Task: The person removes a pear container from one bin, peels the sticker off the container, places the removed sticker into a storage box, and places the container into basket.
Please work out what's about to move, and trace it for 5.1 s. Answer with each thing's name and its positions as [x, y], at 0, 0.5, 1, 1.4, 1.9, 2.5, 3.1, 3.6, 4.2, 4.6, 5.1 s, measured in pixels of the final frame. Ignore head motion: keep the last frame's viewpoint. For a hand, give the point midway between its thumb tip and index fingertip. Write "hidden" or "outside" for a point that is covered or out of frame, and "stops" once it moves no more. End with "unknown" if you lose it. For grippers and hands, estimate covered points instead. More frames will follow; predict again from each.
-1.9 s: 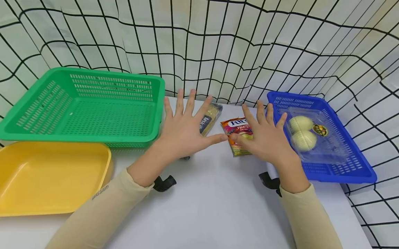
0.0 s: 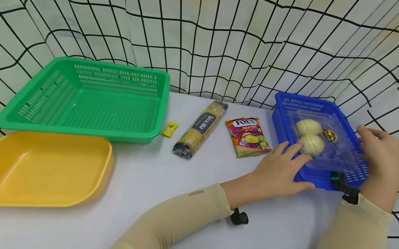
clear plastic container with two pears: [322, 140] [322, 140] [318, 138] [314, 136] [314, 135] [314, 135] [321, 128] [328, 123] [321, 120] [307, 121] [285, 128]
round black and yellow sticker: [329, 135] [329, 135] [324, 133] [320, 131] [320, 129] [320, 129] [329, 123] [338, 115] [332, 109] [317, 107] [296, 111]
left hand: [305, 172] [301, 173] [302, 173] [301, 172] [301, 173] [299, 174] [299, 172] [293, 149] [265, 109] [252, 95] [238, 104]
right hand: [355, 129] [342, 139] unknown

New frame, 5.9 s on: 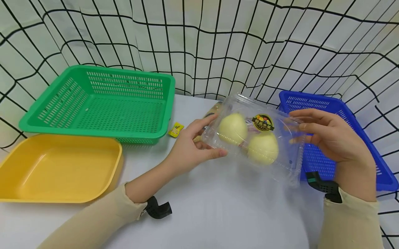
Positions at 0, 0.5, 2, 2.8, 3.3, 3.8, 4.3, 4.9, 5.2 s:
clear plastic container with two pears: [254, 138] [240, 150] [233, 169] [232, 170] stops
round black and yellow sticker: [262, 122] [247, 137] [234, 157] stops
left hand: [214, 133] [199, 152] [192, 176] [195, 177] stops
right hand: [285, 120] [265, 130] [247, 145] [241, 138] [231, 149] stops

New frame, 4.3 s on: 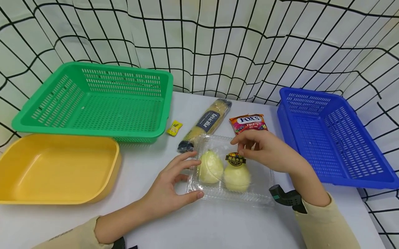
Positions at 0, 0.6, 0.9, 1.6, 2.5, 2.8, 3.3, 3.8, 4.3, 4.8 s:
round black and yellow sticker: [236, 159] [236, 158] [236, 158] [246, 145] [228, 135] [213, 126] [190, 115] [157, 106] [119, 108] [80, 134]
right hand: [228, 149] [227, 148] [228, 148] [241, 138] [225, 130] [212, 122] [188, 111] [156, 101] [117, 102] [78, 127]

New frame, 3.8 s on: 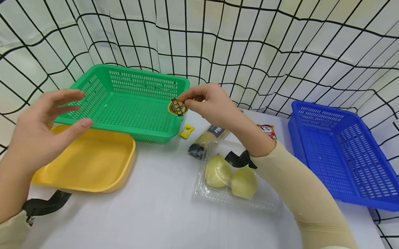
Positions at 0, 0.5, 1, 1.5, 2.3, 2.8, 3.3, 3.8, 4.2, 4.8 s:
round black and yellow sticker: [177, 107] [144, 107] [110, 127] [96, 148] [100, 163] [105, 163] [116, 165] stops
left hand: [80, 109] [25, 117] [24, 150] [31, 160] [32, 160] [32, 160] [32, 161] [34, 159] [37, 136] [76, 120]
right hand: [176, 103] [142, 102] [107, 121] [92, 141] [91, 156] [92, 155] [90, 156] [96, 157] [120, 151] [159, 144]

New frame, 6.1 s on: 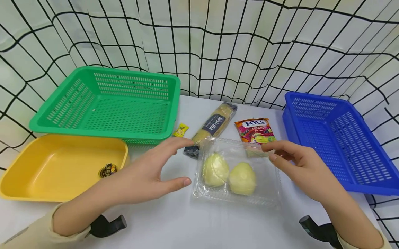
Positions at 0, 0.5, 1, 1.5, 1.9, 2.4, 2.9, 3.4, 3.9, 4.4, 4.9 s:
clear plastic container with two pears: [236, 173] [236, 173] [237, 172] [237, 172] [237, 172] [237, 173] [237, 172] [237, 172] [238, 172] [237, 161] [220, 146]
left hand: [185, 161] [197, 170] stops
right hand: [257, 151] [269, 158] [266, 168] [265, 173] [264, 176] [264, 176] [264, 176] [264, 176] [267, 176] [269, 171] [255, 155]

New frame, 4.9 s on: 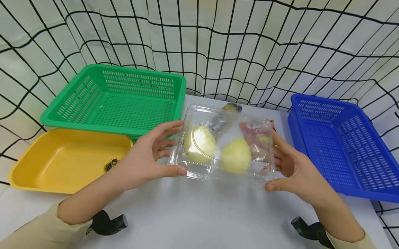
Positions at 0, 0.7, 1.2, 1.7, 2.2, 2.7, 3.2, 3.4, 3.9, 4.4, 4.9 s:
clear plastic container with two pears: [223, 145] [187, 114] [159, 94] [136, 86] [131, 92] [122, 95] [123, 100] [125, 102] [125, 105] stops
left hand: [178, 144] [140, 114] [111, 97] [88, 90] [85, 94] [78, 97] [84, 105] [86, 106] [85, 107] [88, 110] [90, 102]
right hand: [258, 155] [224, 124] [199, 103] [176, 96] [163, 97] [152, 102] [146, 105] [145, 106] [144, 105] [143, 104] [139, 105]

